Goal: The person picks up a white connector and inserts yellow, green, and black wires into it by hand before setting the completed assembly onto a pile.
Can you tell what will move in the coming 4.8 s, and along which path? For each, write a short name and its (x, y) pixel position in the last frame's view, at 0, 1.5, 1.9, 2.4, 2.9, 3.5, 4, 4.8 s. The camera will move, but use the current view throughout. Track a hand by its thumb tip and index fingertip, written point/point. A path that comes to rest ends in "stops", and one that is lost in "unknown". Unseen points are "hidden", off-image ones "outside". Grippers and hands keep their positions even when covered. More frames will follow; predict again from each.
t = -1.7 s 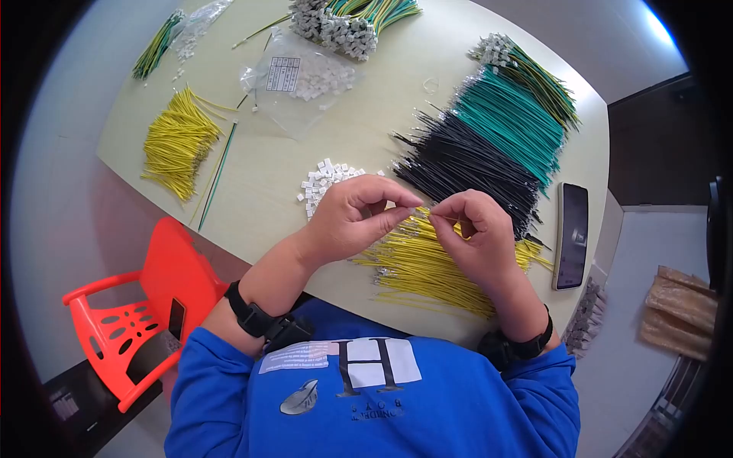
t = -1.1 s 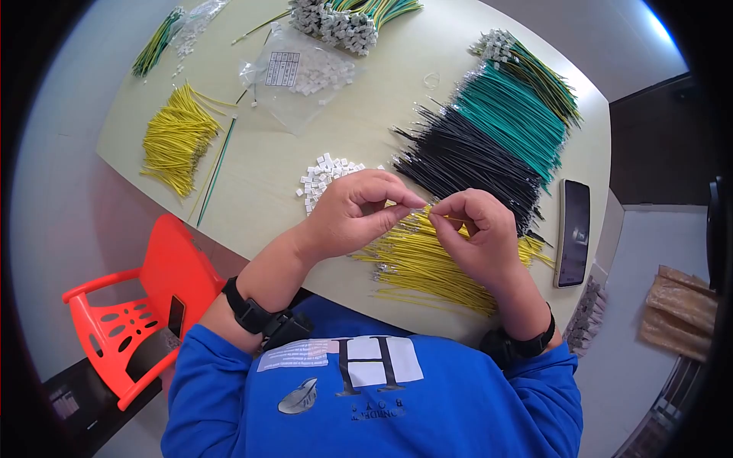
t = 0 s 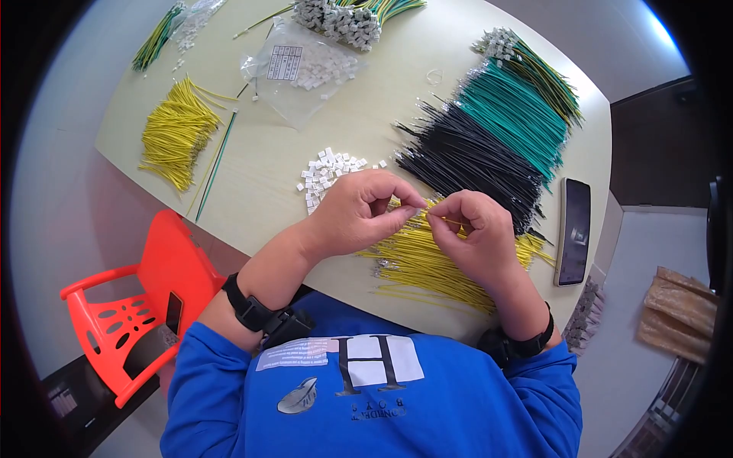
white connector: (417, 211) hidden hidden hidden (417, 192) (414, 192) (416, 195) (418, 199)
yellow wire: (452, 221) (419, 210) (447, 213) (451, 213) (444, 206) (429, 201) (458, 216) (458, 217)
black wire: hidden hidden hidden (477, 155) (474, 201) (468, 212) (462, 211) (460, 213)
left hand: (409, 215)/(416, 206) (407, 212)/(406, 205) (408, 213)/(408, 206) (409, 207)/(408, 203) (405, 201)/(408, 191) (404, 197)/(409, 188) (405, 199)/(409, 192) (407, 204)/(408, 199)
right hand: (435, 217)/(439, 215) (426, 220)/(431, 216) (461, 180)/(466, 170) (462, 149)/(468, 142) (448, 194)/(444, 188) (437, 202)/(441, 199) unknown

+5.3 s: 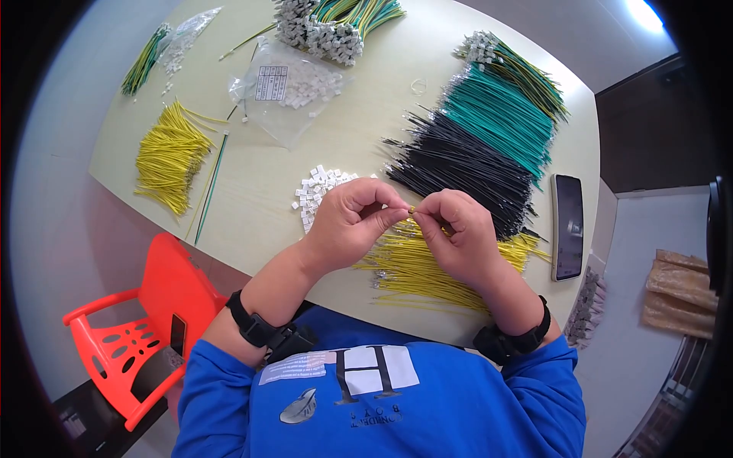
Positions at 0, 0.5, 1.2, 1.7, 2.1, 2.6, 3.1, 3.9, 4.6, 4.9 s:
yellow wire: (447, 227) (447, 229) (444, 217) (444, 218) (443, 217) (431, 210) (423, 210) (419, 210) stops
black wire: (447, 222) (446, 224) (444, 213) (441, 213) (439, 211) (468, 215) (459, 215) (456, 216) stops
green wire: hidden hidden hidden (492, 128) (506, 138) (471, 208) (459, 211) stops
right hand: (417, 216)/(422, 217) (416, 217)/(422, 218) (477, 150)/(478, 144) (474, 121)/(480, 121) (490, 120)/(491, 119) (440, 203)/(440, 198) (428, 207)/(431, 205) (423, 208)/(430, 207) stops

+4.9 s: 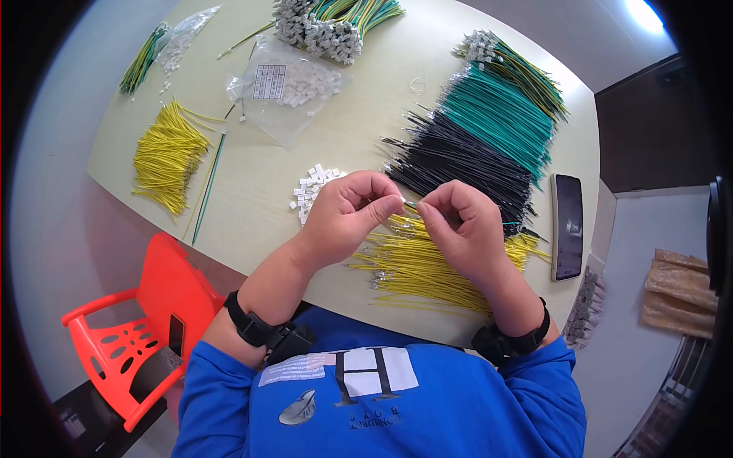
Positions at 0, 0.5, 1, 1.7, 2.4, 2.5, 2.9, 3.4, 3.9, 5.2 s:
white connector: (402, 199) (405, 205) (408, 209) (408, 209) (409, 210) (410, 211) (411, 214) (411, 215) (410, 216) (424, 200)
yellow wire: (415, 211) (415, 214) (417, 217) (418, 216) (419, 215) (419, 215) hidden hidden hidden (462, 213)
left hand: (399, 202)/(398, 201) (400, 211)/(397, 207) (404, 213)/(401, 208) (403, 214)/(399, 211) (404, 215)/(400, 211) (404, 216)/(401, 211) (404, 218)/(401, 213) (405, 218)/(402, 213) (402, 220)/(401, 215) (395, 202)/(397, 194)

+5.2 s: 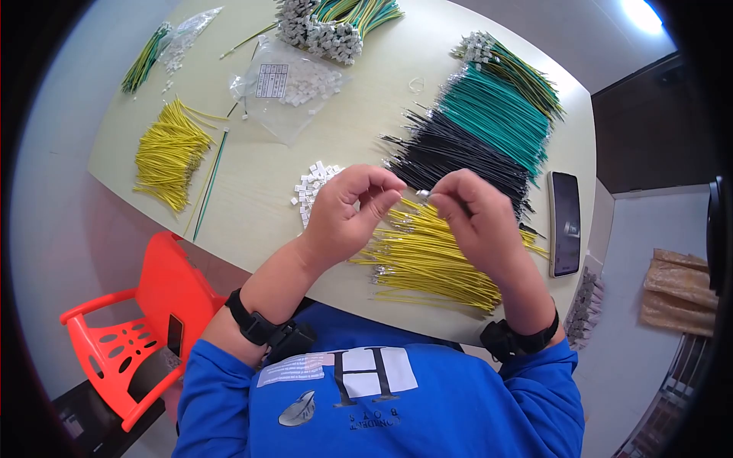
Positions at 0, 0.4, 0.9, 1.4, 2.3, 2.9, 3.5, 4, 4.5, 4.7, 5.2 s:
white connector: (423, 195) (442, 218) (445, 219) (443, 200) (425, 196) (429, 201) (427, 205) (429, 212) (431, 211) (427, 214) (420, 211)
yellow wire: (460, 207) (460, 227) (463, 227) (458, 207) (445, 203) (450, 206) (446, 209) (445, 215) (446, 214) (444, 217) (437, 215)
black wire: (460, 204) (460, 224) (463, 224) (459, 205) (445, 201) (450, 203) (446, 207) (445, 213) (446, 212) (444, 214) (437, 212)
green wire: (460, 202) (459, 221) (463, 222) (459, 203) (444, 199) (448, 201) (444, 204) (444, 210) (446, 210) (443, 212) (436, 210)
white connector: hidden hidden hidden (386, 182) (392, 182) (403, 192) (402, 196) (408, 200) (411, 204) (411, 205) (405, 201)
yellow wire: hidden hidden hidden (432, 194) (413, 192) (418, 194) (415, 199) (417, 202) (418, 203) (418, 202) (411, 203)
left hand: (395, 197)/(397, 189) (366, 162)/(372, 153) (371, 179)/(363, 173) (381, 181)/(380, 179) (383, 179)/(396, 174) (392, 196)/(406, 185) (396, 202)/(400, 189) (400, 208)/(406, 197) (402, 212)/(409, 203) (403, 211)/(410, 200) (403, 208)/(402, 203)
right hand: (433, 207)/(440, 200) (446, 230)/(452, 221) (453, 226)/(454, 216) (457, 210)/(454, 198) (429, 201)/(425, 191) (431, 207)/(431, 197) (429, 207)/(430, 201) (425, 209)/(429, 208) (425, 210)/(429, 212) (425, 210)/(428, 209) (428, 217)/(425, 207)

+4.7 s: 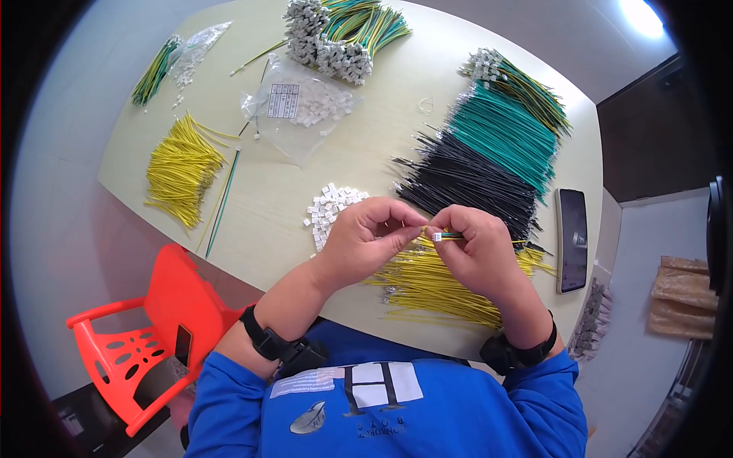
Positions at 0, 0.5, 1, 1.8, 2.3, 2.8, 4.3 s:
white connector: (438, 237) (431, 234) (422, 242) (436, 167) (454, 231) (451, 248) (443, 250)
yellow wire: (454, 239) (447, 237) (439, 243) (451, 174) (470, 231) (466, 245) (459, 247)
black wire: (454, 237) (447, 235) (439, 241) (451, 172) (470, 228) (466, 243) (458, 245)
green wire: (452, 235) (446, 233) (438, 238) (451, 169) (469, 226) (465, 241) (457, 242)
white connector: (421, 228) (416, 225) stops
yellow wire: (428, 226) (422, 226) (420, 226) (446, 235) (434, 226) (429, 227) (423, 227)
black wire: hidden hidden hidden (457, 182) (432, 214) (427, 224) (422, 225)
left hand: (414, 234)/(420, 223) (414, 232)/(413, 227) (413, 228)/(410, 228) stops
right hand: (435, 233)/(438, 231) (439, 240)/(435, 230) (431, 241)/(430, 234) (439, 176)/(446, 166) (455, 223)/(450, 219) (441, 229)/(443, 227) (431, 230)/(436, 227)

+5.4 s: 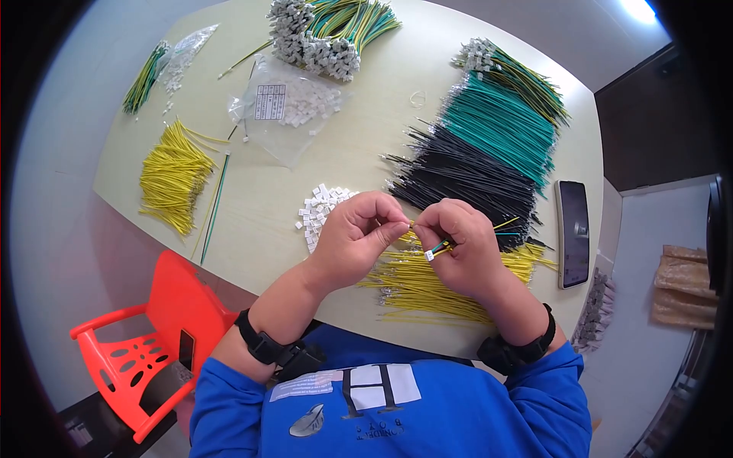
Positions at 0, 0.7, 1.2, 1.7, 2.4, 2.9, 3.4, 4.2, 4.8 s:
white connector: (429, 255) (468, 166) (474, 129) (459, 208) (440, 236) (434, 238) (436, 235) (432, 236) (431, 239)
yellow wire: (443, 251) (482, 177) (487, 138) (475, 211) (456, 235) (450, 237) (452, 236) (447, 236) (446, 239)
black wire: (442, 248) (482, 174) (487, 135) (475, 208) (456, 233) (450, 235) (452, 233) (447, 234) (446, 237)
green wire: (441, 246) (482, 172) (487, 134) (475, 206) (455, 230) (449, 233) (450, 231) (446, 232) (445, 234)
yellow wire: (413, 227) (444, 228) (441, 230) (436, 225) (419, 224) stops
black wire: (413, 224) (438, 223) (435, 224) (434, 221) (417, 221) stops
green wire: hidden hidden (496, 135) (431, 189) (417, 219) stops
left hand: (405, 227)/(401, 225) (402, 221)/(401, 217) (399, 222)/(399, 218) (398, 216)/(399, 213) (399, 215)/(401, 213) (401, 218)/(402, 216) (398, 214)/(400, 213) (403, 222)/(402, 220) (404, 228)/(401, 223)
right hand: (420, 229)/(426, 231) (459, 179)/(465, 170) (475, 135)/(482, 132) (457, 198)/(455, 189) (437, 232)/(435, 223) (428, 230)/(432, 226) stops

